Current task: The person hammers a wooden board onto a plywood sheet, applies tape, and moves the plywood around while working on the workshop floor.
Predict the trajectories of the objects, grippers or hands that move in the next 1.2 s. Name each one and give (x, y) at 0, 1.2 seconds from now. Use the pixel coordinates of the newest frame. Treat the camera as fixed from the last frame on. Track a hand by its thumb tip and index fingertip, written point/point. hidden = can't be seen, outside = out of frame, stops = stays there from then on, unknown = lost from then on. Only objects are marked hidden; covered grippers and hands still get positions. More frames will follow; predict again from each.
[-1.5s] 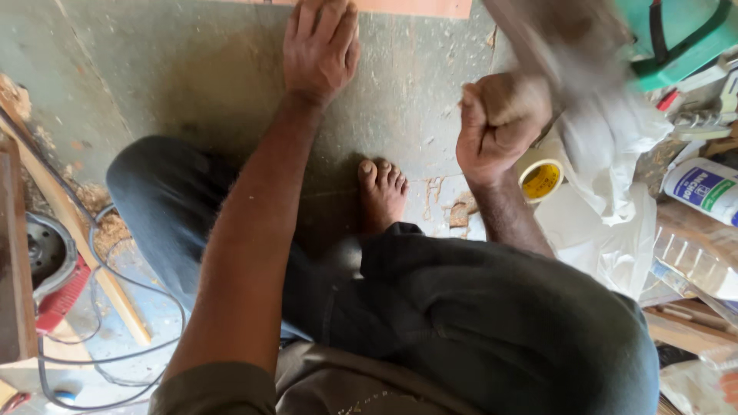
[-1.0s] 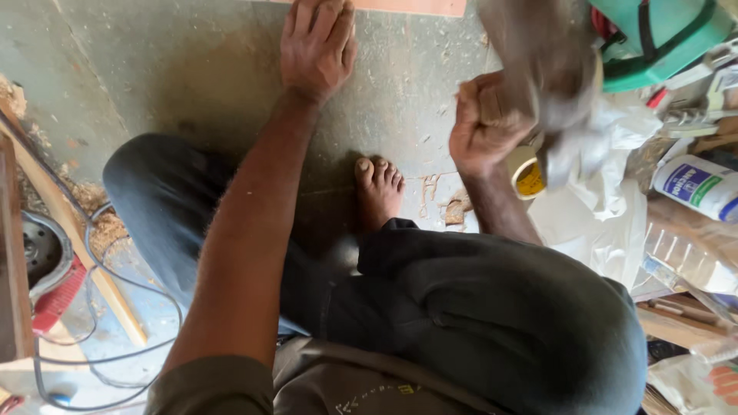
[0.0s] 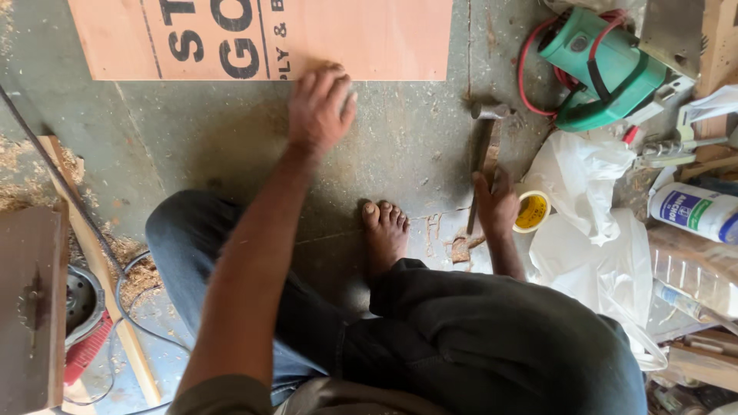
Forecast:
plywood sheet with Star Gold print: (265, 35) (294, 39)
left hand: (350, 91)/(343, 76) (117, 32)/(87, 45)
right hand: (481, 170)/(494, 160) (497, 40)/(494, 48)

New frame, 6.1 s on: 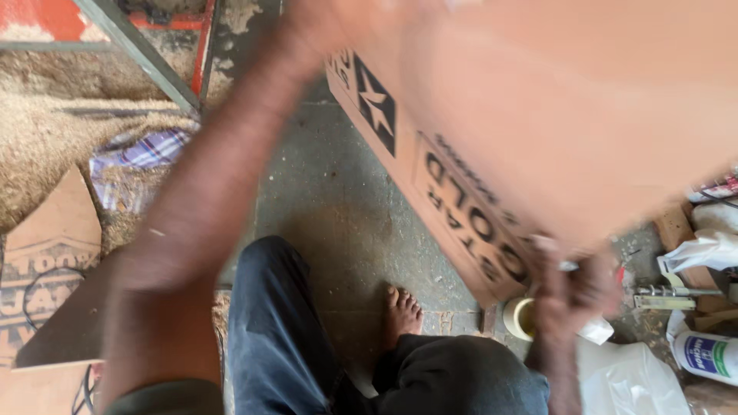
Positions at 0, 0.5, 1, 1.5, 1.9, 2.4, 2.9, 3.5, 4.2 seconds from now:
plywood sheet with Star Gold print: (542, 121) (465, 103) (403, 88) (251, 80) (288, 154) (342, 174) (356, 183) (352, 184) (345, 179)

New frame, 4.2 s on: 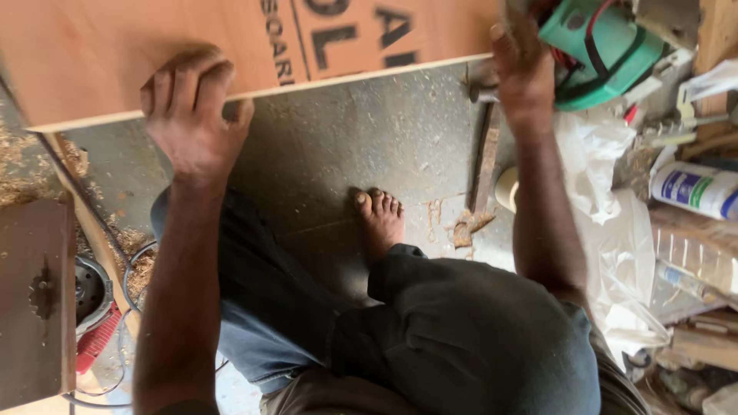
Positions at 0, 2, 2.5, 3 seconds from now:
left hand: (240, 79)/(222, 65) (272, 108)/(266, 101) (265, 108)/(261, 103) (328, 118)/(328, 109)
right hand: (509, 32)/(502, 31) (495, 56)/(500, 50) unknown

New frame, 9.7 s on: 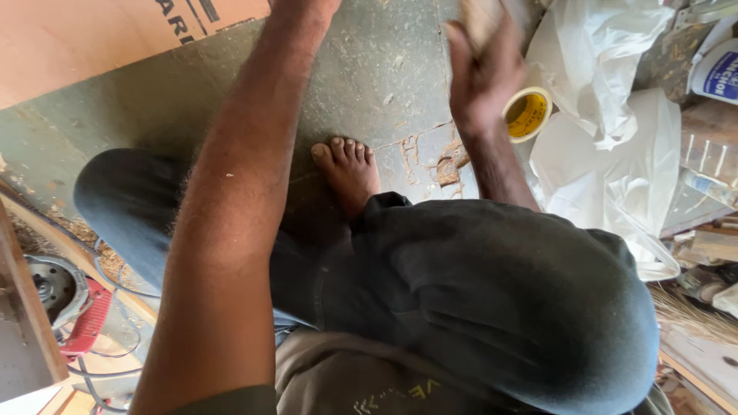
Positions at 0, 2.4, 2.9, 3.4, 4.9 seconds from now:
claw hammer with wooden handle: (482, 21) (437, 75) (443, 85) (443, 85) (464, 49)
right hand: (450, 35)/(488, 5) (430, 92)/(438, 76) outside outside (471, 71)/(482, 52)

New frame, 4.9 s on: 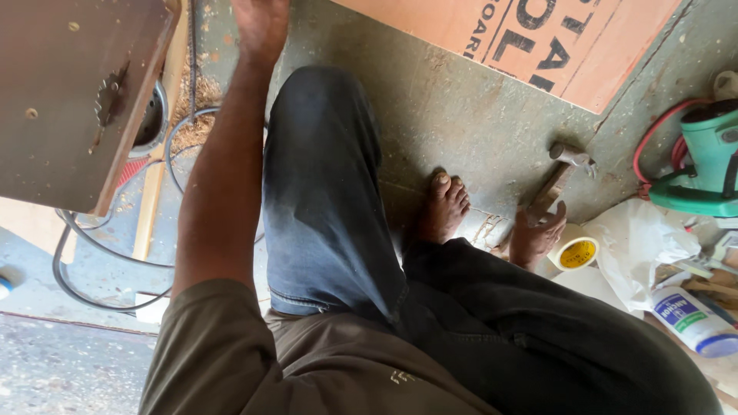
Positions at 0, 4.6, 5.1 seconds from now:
claw hammer with wooden handle: (550, 191) outside outside
right hand: (536, 206)/(552, 200) (416, 22)/outside (412, 18)/outside

